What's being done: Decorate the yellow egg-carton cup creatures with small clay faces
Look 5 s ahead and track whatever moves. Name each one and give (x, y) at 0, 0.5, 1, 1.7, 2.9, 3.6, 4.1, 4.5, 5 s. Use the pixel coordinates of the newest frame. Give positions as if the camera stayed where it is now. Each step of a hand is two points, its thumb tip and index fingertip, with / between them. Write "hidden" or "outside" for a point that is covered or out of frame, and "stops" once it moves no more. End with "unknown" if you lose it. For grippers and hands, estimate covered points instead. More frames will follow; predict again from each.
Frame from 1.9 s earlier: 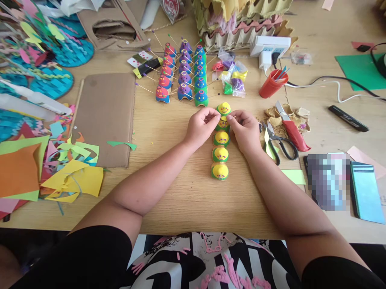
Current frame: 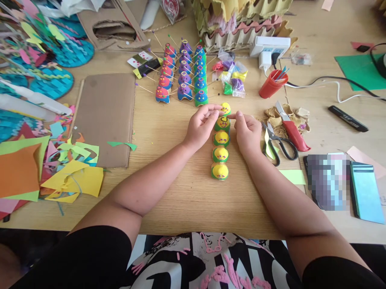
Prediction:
thin strand of black clay: (226, 115) (227, 115) (225, 115) (225, 115) (235, 111) (230, 118) (231, 119) (228, 116) (228, 116)
left hand: (220, 108)/(221, 109) (222, 112)/(225, 112) (214, 108)/(219, 109) (215, 107)/(219, 110) (209, 104)/(213, 104) (231, 122)/(228, 116) (229, 119)/(227, 118) (228, 117)/(224, 112) (226, 114)/(223, 115)
right hand: (237, 107)/(226, 121) (236, 108)/(225, 121) (232, 111)/(223, 120) (231, 112)/(223, 120) (237, 110)/(236, 107) (228, 125)/(226, 97) (225, 125)/(226, 99) (228, 117)/(227, 115) (224, 119)/(227, 115)

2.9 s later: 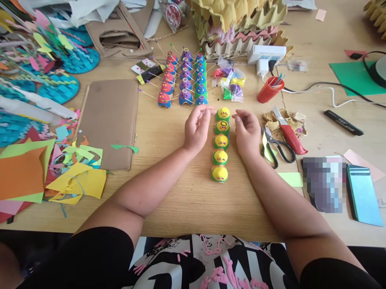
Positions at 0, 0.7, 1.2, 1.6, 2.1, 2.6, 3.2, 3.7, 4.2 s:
thin strand of black clay: (234, 116) (229, 123) (230, 123) (227, 121) stops
left hand: (209, 109)/(213, 109) (230, 127)/(227, 121) (228, 123)/(226, 123) (227, 122)/(223, 117) (225, 119)/(222, 120) (228, 125)/(227, 117) (226, 122)/(224, 119) (227, 124)/(227, 121) (228, 125)/(227, 123)
right hand: (236, 115)/(235, 111) (228, 129)/(226, 103) (224, 129)/(225, 105) (227, 122)/(226, 119) (224, 124)/(226, 120) (229, 121)/(227, 123) (230, 121)/(226, 129) (231, 121)/(227, 131) (228, 123)/(224, 129)

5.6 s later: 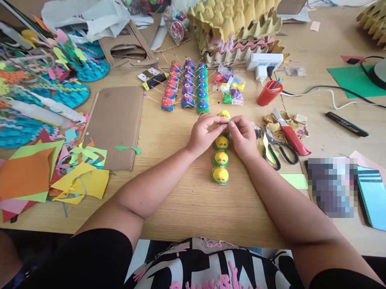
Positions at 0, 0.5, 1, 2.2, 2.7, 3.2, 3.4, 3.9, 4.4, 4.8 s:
right hand: (229, 122)/(229, 127) (231, 120)/(229, 132) (231, 120)/(230, 135) (228, 121)/(229, 128) (226, 124)/(225, 127) (226, 121)/(228, 131) (226, 122)/(228, 131) (226, 122)/(227, 128) (228, 118)/(231, 126) (233, 124)/(236, 122)

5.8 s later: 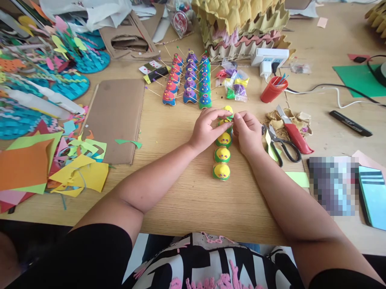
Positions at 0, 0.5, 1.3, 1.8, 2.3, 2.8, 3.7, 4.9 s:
thin strand of black clay: (231, 118) (232, 117) (226, 112) (226, 112) (229, 114) stops
left hand: (231, 123)/(231, 115) (230, 120)/(231, 117) (219, 110)/(220, 108) (219, 110)/(220, 109) (223, 113)/(224, 111) (230, 119)/(233, 113) (228, 116)/(228, 114) (231, 116)/(225, 120)
right hand: (237, 112)/(236, 123) (237, 113)/(232, 123) (232, 113)/(228, 116) (235, 110)/(229, 119) (241, 107)/(230, 124) (239, 111)/(232, 132) (229, 116)/(229, 115) (234, 116)/(231, 126)

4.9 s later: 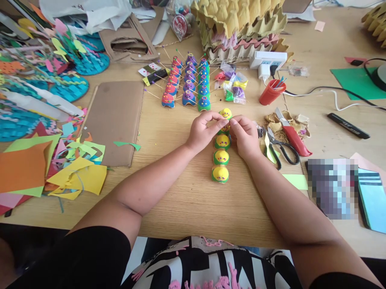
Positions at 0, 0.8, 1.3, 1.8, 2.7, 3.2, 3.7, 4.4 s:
left hand: (229, 119)/(223, 122) (230, 120)/(228, 119) (227, 117)/(225, 119) (228, 121)/(227, 115) (223, 115)/(225, 122) (229, 121)/(227, 119) (228, 119)/(225, 119) (224, 114)/(223, 123)
right hand: (232, 119)/(230, 128) (233, 117)/(229, 127) (226, 121)/(226, 118) (231, 118)/(232, 122) (235, 115)/(231, 126) (237, 115)/(230, 125) (229, 118)/(228, 121) (233, 117)/(230, 125)

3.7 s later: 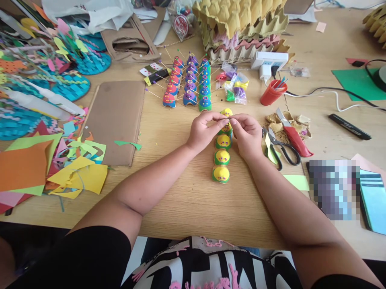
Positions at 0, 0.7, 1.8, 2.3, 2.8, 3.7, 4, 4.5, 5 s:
green egg-carton strip with five yellow faces: (223, 142) (223, 142) (223, 142) (223, 142) (223, 142) (223, 142) (223, 142) (223, 151) (223, 152)
left hand: (229, 119)/(226, 119) (226, 113)/(224, 123) (226, 116)/(224, 117) (226, 117)/(225, 116) (224, 113)/(223, 120) (220, 110)/(225, 113) (218, 110)/(222, 105) (220, 109)/(219, 108) (223, 109)/(225, 117)
right hand: (230, 118)/(230, 121) (234, 116)/(231, 125) (235, 116)/(232, 123) (232, 117)/(232, 121) (239, 114)/(234, 123) (237, 113)/(233, 119) (236, 115)/(233, 119) (233, 117)/(231, 119) (227, 121)/(226, 121)

